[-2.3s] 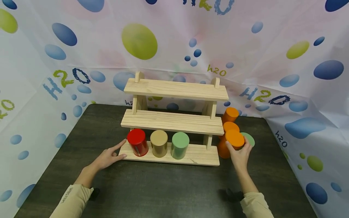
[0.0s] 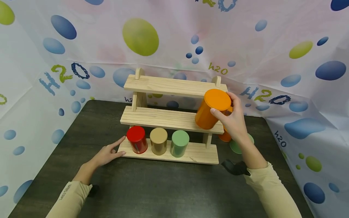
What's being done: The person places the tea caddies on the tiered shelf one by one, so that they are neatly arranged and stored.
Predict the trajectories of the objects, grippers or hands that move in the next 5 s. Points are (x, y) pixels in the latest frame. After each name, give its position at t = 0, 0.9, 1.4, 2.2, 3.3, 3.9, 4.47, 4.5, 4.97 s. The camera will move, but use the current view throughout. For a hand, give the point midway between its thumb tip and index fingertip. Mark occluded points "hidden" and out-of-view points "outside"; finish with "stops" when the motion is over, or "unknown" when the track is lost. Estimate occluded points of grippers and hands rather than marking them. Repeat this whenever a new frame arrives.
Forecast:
large tall orange tea caddy: (212, 109) (167, 97) (148, 98) (140, 105) stops
right hand: (219, 100) (171, 87) (150, 89) (140, 94) (141, 93) (152, 93) (173, 101) (175, 102) (192, 110)

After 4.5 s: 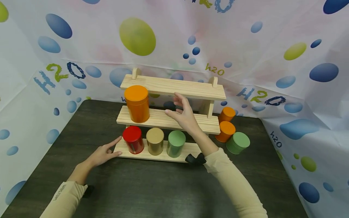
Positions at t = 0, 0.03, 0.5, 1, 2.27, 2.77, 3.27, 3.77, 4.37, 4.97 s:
short wide green tea caddy: (238, 143) (238, 143) (238, 143) (238, 143) (238, 143) (238, 143) (238, 143) (238, 144) (244, 138) (241, 120)
right hand: (170, 101) (171, 102) (188, 110) (203, 118) (243, 134) (247, 139) (244, 141) (243, 143) (250, 134) (248, 114)

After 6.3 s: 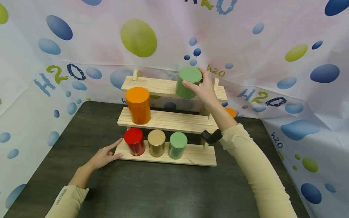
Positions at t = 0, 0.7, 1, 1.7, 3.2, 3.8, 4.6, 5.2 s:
short wide green tea caddy: (189, 83) (164, 73) (157, 72) (148, 75) stops
right hand: (191, 74) (165, 64) (158, 63) (149, 66) (175, 73) (204, 94) (237, 119) (236, 132)

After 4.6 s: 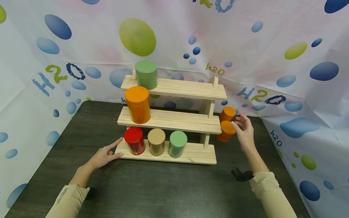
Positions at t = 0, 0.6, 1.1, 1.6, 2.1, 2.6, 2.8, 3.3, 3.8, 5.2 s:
short wide orange tea caddy: (226, 131) (226, 131) (227, 131) (227, 130) (232, 129) (239, 121) (240, 117) (241, 107) (239, 98) (194, 77)
right hand: (236, 117) (236, 130) (233, 130) (230, 129) (235, 127) (244, 118) (246, 114) (248, 103) (246, 93) (198, 69)

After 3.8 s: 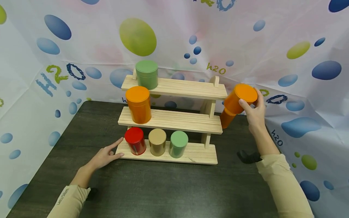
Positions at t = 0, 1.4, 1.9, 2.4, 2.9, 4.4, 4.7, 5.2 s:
short wide orange tea caddy: (240, 99) (195, 77) (182, 76) (173, 77) hidden (172, 77) stops
right hand: (247, 93) (199, 68) (185, 67) (176, 68) unknown

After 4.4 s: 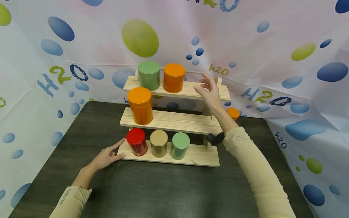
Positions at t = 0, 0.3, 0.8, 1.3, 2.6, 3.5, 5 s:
slim orange tea caddy: (232, 114) (232, 114) (232, 114) (232, 114) (229, 118) (232, 121) (240, 136)
right hand: (199, 80) (208, 85) (227, 95) (240, 107) (236, 114) (238, 117) (249, 128)

